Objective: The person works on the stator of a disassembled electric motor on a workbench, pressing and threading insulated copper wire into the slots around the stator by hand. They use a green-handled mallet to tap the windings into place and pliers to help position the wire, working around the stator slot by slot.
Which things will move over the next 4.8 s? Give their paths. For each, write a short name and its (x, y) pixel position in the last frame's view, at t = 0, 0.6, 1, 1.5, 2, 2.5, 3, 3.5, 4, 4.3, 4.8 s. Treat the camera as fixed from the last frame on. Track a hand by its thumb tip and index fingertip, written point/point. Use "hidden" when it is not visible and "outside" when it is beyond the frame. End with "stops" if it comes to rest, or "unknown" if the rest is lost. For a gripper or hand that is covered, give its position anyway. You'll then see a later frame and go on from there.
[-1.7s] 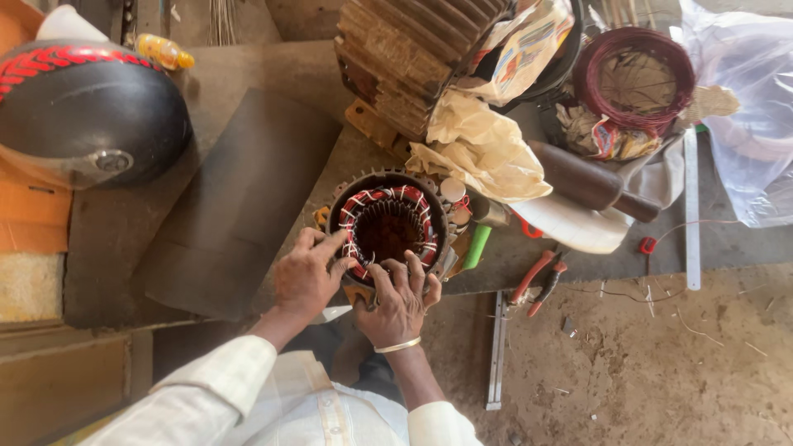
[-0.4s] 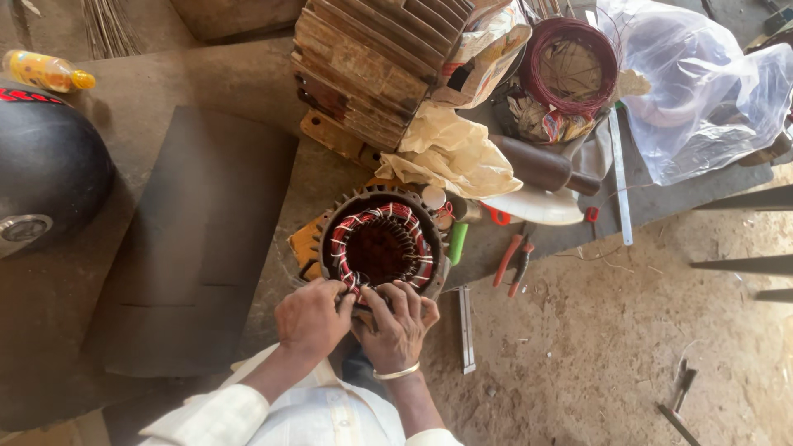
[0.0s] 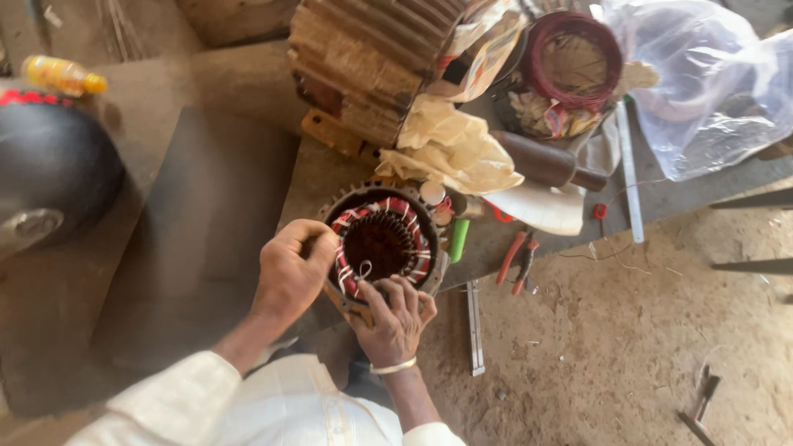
green-handled mallet: (462, 225) (462, 225) (462, 225) (466, 212) (443, 273) (509, 325) (573, 282) (505, 265) (554, 228) (489, 303) (378, 338)
white binding string: (361, 270) (321, 289) (379, 308) (380, 308) (428, 336) (441, 348) (453, 350) (443, 340) (387, 292) (367, 279) hidden
left hand: (329, 242)/(327, 246) (311, 305)/(304, 303) (384, 368)/(375, 341) (382, 353)/(368, 341) (436, 391)/(433, 366) (447, 396)/(447, 383) (467, 400)/(470, 383) (458, 390)/(461, 369) (411, 355)/(401, 332) (383, 304)/(385, 308) (316, 242)/(320, 258)
right hand: (349, 315)/(361, 283) (374, 296)/(432, 283) (425, 263)/(448, 234) (453, 209)/(471, 209) (442, 297)/(440, 318) (530, 362)/(543, 369) (504, 330)/(509, 353) (497, 329)/(493, 311) (528, 270)/(520, 295) (484, 327)/(485, 346) (418, 326)/(422, 329)

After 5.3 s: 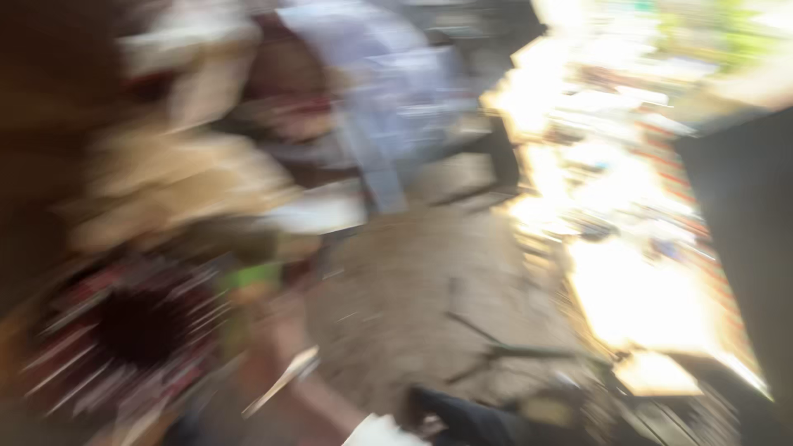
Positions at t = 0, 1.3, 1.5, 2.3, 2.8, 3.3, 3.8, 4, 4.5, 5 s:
motor stator with red windings: (130, 332) (130, 332) (130, 332) (164, 332) (173, 329) (163, 328) (157, 328) (160, 330) (165, 337) (174, 334)
green-handled mallet: (248, 266) (261, 252) (251, 272) stops
white binding string: hidden (171, 368) (174, 372) (169, 396) (156, 388) (156, 389) (155, 394) (158, 390) outside (153, 358)
left hand: outside/(143, 420) (191, 268)/(183, 279) (186, 270)/(177, 282) (158, 414)/(142, 411) (121, 374)/(125, 382) (154, 385)/(148, 383) (170, 400)/(140, 409) (175, 382)/(158, 388) outside (205, 301)/(178, 304)
right hand: (190, 369)/(190, 359) (268, 271)/(278, 272) (251, 303)/(255, 277) (192, 420)/(182, 364) (192, 426)/(187, 360) (187, 424)/(181, 350) (182, 408)/(181, 344) (186, 405)/(180, 344) (182, 425)/(170, 372) (161, 430)/(155, 379)

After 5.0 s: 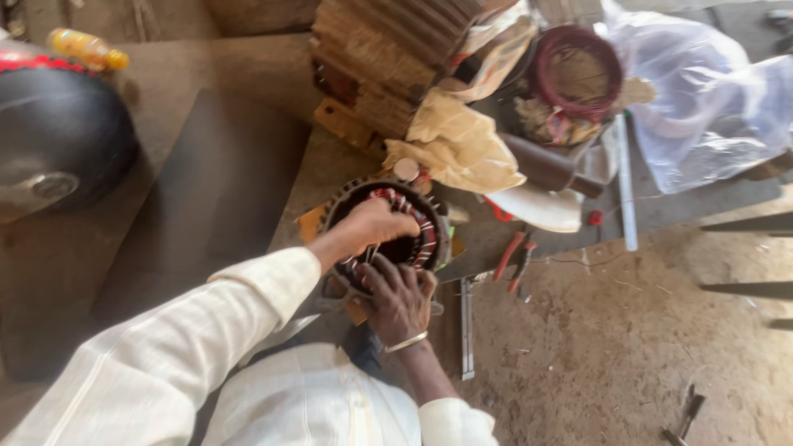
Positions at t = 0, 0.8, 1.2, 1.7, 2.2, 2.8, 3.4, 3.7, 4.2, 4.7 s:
motor stator with red windings: (387, 243) (381, 233) (381, 232) (381, 236) (381, 230) (392, 228) stops
green-handled mallet: (454, 228) (454, 228) (454, 228) (454, 228) (454, 228) (454, 228) (458, 206) (466, 204) (554, 239) (485, 220)
white binding string: (370, 253) (364, 263) (365, 264) (363, 265) (340, 265) (385, 282) (404, 277) (403, 278) (401, 277) (405, 284)
left hand: (413, 230)/(397, 227) (346, 270)/(338, 273) (351, 266)/(343, 265) (353, 269)/(341, 264) (320, 278)/(316, 278) (376, 328)/(371, 322) (410, 323)/(400, 317) (407, 327)/(400, 317) (399, 337)/(394, 318) (383, 346)/(398, 309)
right hand: (356, 300)/(366, 263) (366, 295)/(366, 267) (368, 291)/(367, 267) (358, 295)/(367, 269) (356, 304)/(369, 268) (467, 224)/(461, 219) (435, 202)/(442, 196) (435, 202)/(433, 195) (538, 237)/(538, 244) (462, 253)/(465, 259)

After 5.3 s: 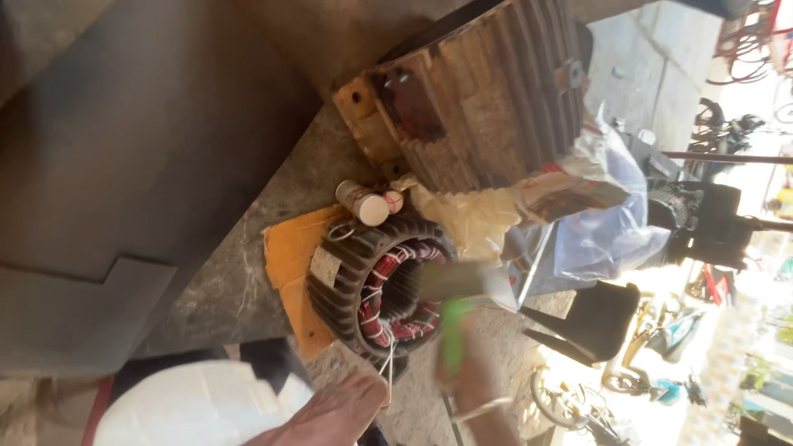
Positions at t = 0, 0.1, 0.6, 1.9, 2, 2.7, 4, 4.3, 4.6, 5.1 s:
motor stator with red windings: (384, 290) (384, 290) (384, 290) (384, 290) (384, 290) (384, 290) (382, 281) (386, 284) (379, 283) (371, 272)
green-handled mallet: (456, 304) (488, 317) (444, 300) (395, 305) (393, 295) (474, 284) (452, 292) stops
white binding string: (389, 363) (389, 363) (387, 356) (393, 374) (392, 373) (411, 322) (382, 323) (376, 328) (382, 328) (370, 318)
left hand: (360, 434)/(380, 407) (361, 442)/(382, 410) (368, 443)/(389, 383) outside/(386, 405) outside/(385, 403) (411, 313)/(409, 290) (360, 340)/(357, 326) (355, 324)/(355, 319) (361, 348)/(359, 338) (349, 311)/(343, 305)
right hand: (462, 328)/(444, 336) (452, 336)/(433, 343) (446, 339)/(446, 346) (409, 344)/(404, 327) (409, 328)/(403, 315) (467, 306)/(451, 310) (367, 389)/(391, 334) (367, 381)/(392, 334) (365, 377)/(391, 334) (366, 374)/(391, 332)

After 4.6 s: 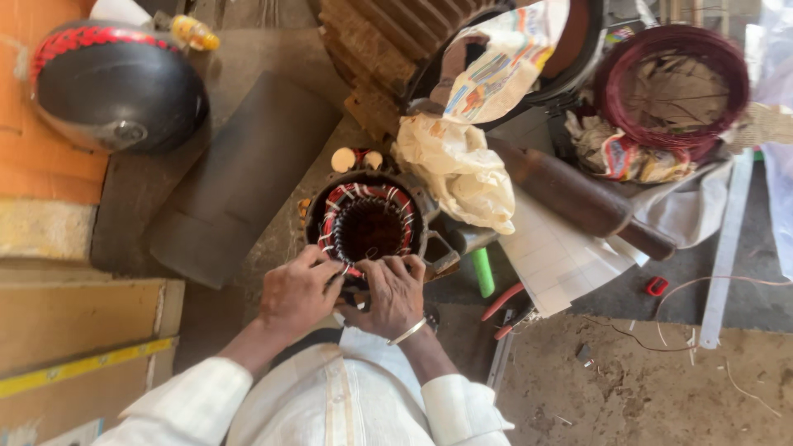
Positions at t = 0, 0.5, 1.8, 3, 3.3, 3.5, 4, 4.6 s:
white binding string: (358, 264) (358, 261) (337, 287) (362, 254) (358, 256) (355, 259) stops
left hand: (336, 279)/(336, 271) (350, 260)/(346, 255) (329, 341)/(334, 314) (420, 209)/(412, 207) (347, 277)/(344, 254) (339, 269)/(341, 261) (341, 282)/(334, 279) (340, 226)/(331, 203)
right hand: (338, 309)/(358, 265) (339, 305)/(359, 264) (355, 283)/(365, 273) (332, 299)/(353, 266) (335, 301)/(355, 268) (336, 300)/(354, 267) (341, 295)/(350, 263) (333, 296)/(349, 262)

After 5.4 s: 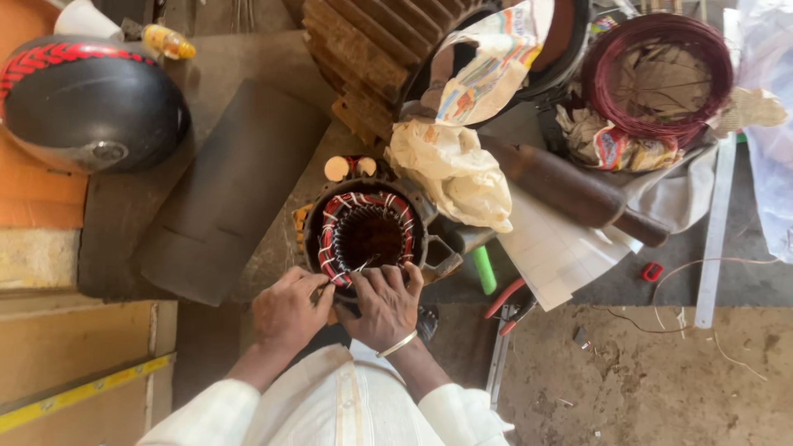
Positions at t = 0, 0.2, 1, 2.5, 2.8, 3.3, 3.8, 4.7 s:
motor stator with red windings: (365, 238) (366, 237) (365, 241) (358, 240) (365, 239) (365, 239) (354, 241) (380, 224)
green-handled mallet: (480, 255) (480, 255) (480, 255) (480, 255) (480, 255) (480, 255) (480, 255) (471, 239)
white binding string: (351, 273) (351, 271) (336, 281) (341, 263) (358, 266) (310, 239) (292, 263) (340, 288)
left hand: (330, 286)/(324, 280) (338, 272)/(333, 273) (323, 295)/(316, 297) (349, 187)/(346, 187) (320, 276)/(320, 267) (271, 178)/(272, 185) (274, 263)/(285, 271) (326, 339)/(321, 324)
right hand: (338, 305)/(353, 273) (342, 307)/(351, 270) (336, 308)/(353, 272) (323, 301)/(341, 264) (328, 299)/(340, 262) (329, 301)/(340, 261) (322, 298)/(366, 284) (464, 224)/(502, 236)

